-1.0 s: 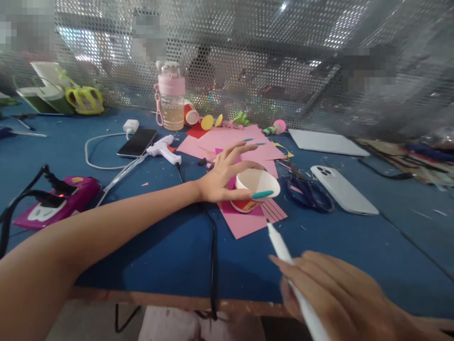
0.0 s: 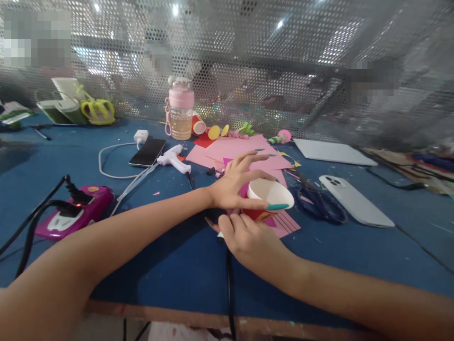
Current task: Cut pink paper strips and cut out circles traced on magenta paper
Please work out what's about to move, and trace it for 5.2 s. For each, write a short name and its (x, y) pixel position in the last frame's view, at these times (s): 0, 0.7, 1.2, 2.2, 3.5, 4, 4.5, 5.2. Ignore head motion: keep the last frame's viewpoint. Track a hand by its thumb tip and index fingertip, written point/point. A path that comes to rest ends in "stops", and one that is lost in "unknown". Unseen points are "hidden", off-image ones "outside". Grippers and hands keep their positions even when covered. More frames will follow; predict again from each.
red and white paper cup: (266, 199) (266, 200) (264, 198) (268, 200) (268, 200) (240, 159) (232, 152) (234, 139)
white marker pen: (223, 231) (233, 236) (254, 255) (291, 253) hidden (321, 181) (282, 191) (288, 186)
magenta paper piece: (243, 193) (243, 193) (243, 193) (243, 193) (243, 193) (243, 193) (251, 191) (250, 187)
left hand: (270, 213)/(274, 183) (270, 212)/(275, 183) (269, 211)/(275, 182) (270, 211)/(278, 186) (271, 212)/(276, 186) (251, 162)/(240, 145) (241, 146)/(232, 138) (240, 125)/(231, 121)
right hand: (220, 219)/(228, 228) (222, 233)/(232, 244) (242, 249)/(255, 263) (265, 244)/(258, 242) unknown

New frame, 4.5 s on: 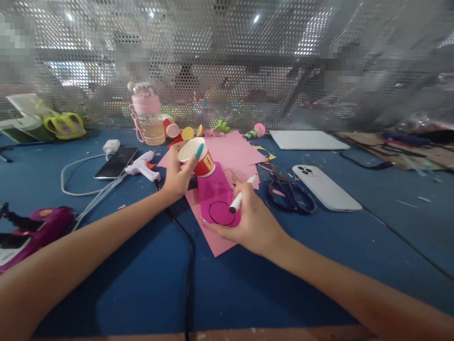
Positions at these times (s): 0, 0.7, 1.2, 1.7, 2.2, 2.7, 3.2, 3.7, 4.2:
red and white paper cup: (197, 157) (195, 145) (211, 165) (225, 170) (225, 183) (209, 163) (199, 161) (208, 162) (233, 173)
white marker pen: (242, 194) (251, 187) (259, 177) (275, 161) (284, 153) (298, 149) (294, 150) (294, 159) (319, 159)
magenta paper piece: (216, 196) (219, 192) (227, 193) (247, 174) (229, 157) (259, 149) (251, 146) (241, 138) (256, 123)
left hand: (198, 153)/(193, 144) (190, 134)/(186, 129) (207, 147)/(207, 155) (229, 173)/(225, 148) (229, 195)/(229, 165) (180, 188)/(180, 186) (177, 163)/(180, 161) (201, 160)/(206, 144) (222, 187)/(235, 184)
right hand: (209, 221)/(231, 198) (251, 214)/(246, 195) (249, 215)/(246, 182) (254, 175)/(266, 171) (261, 166)/(268, 168) (271, 158)/(279, 164) (268, 160)/(271, 164) (266, 169)/(263, 171) (277, 163)/(278, 163)

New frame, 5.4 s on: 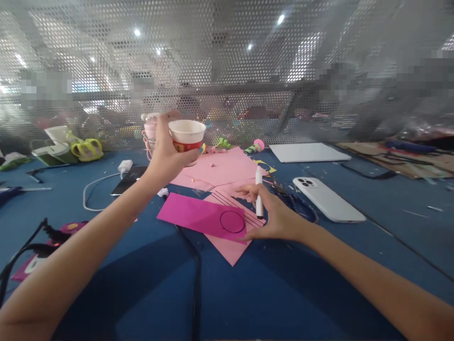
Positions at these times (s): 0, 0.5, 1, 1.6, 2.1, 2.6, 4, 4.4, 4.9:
red and white paper cup: (187, 138) (213, 166) (223, 194) (225, 194) (225, 195) (230, 197) stops
white marker pen: (259, 192) (261, 190) (267, 184) (260, 190) (294, 176) (321, 183) (267, 222) (259, 229) (256, 232)
magenta paper piece: (204, 217) (213, 214) (219, 218) stops
left hand: (197, 150)/(188, 117) (220, 175)/(213, 151) (230, 210)/(229, 176) (229, 206)/(234, 172) (231, 206)/(232, 180) (235, 210)/(240, 179) (236, 211)/(239, 185) stops
right hand: (240, 239)/(238, 196) (252, 231)/(243, 193) (256, 227)/(257, 196) (247, 230)/(248, 199) (264, 190)/(282, 183) (315, 170)/(294, 166) (247, 213)/(261, 230) (236, 221)/(250, 235) (233, 223)/(251, 238)

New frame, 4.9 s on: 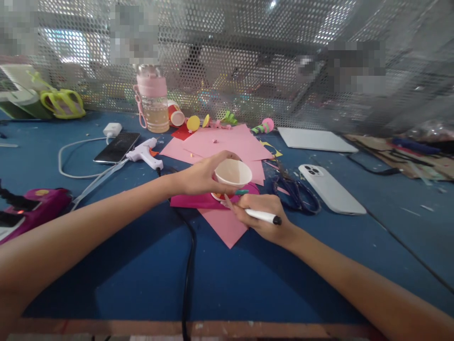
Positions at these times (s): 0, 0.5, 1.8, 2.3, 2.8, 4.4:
white marker pen: (258, 215) (262, 216) (267, 187) (265, 177) (264, 168) (241, 150)
left hand: (239, 192)/(244, 165) (238, 191)/(244, 164) (239, 191)/(243, 162) (236, 191)/(242, 159) (238, 191)/(245, 153) (236, 194)/(237, 159)
right hand: (233, 205)/(250, 221) (237, 207)/(255, 221) (252, 193)/(263, 192) (253, 175)/(258, 181) (253, 155)/(251, 177) (223, 148)/(233, 162)

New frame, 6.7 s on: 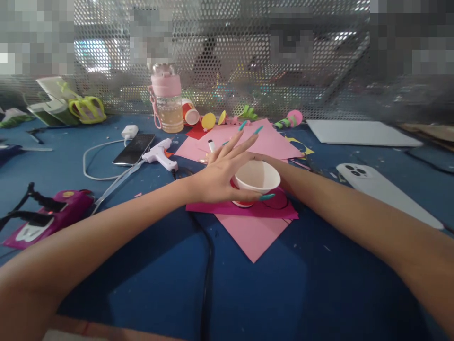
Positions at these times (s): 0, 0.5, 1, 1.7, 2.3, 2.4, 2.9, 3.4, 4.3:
white marker pen: hidden (215, 143) (216, 168) (220, 242) (202, 214) (201, 213) (198, 208) (202, 219) (257, 241)
left hand: (264, 203)/(268, 166) (266, 204)/(270, 164) (263, 201)/(268, 164) (263, 200)/(263, 167) stops

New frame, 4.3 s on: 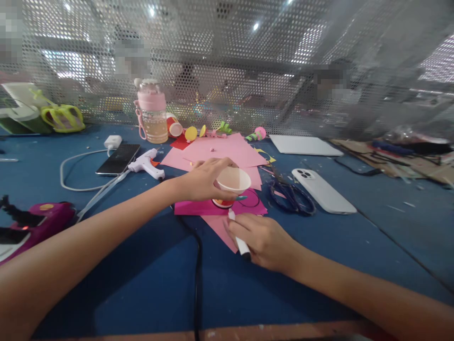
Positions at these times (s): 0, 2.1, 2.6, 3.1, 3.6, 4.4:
white marker pen: (238, 236) hidden hidden (240, 160) (252, 166) (270, 193)

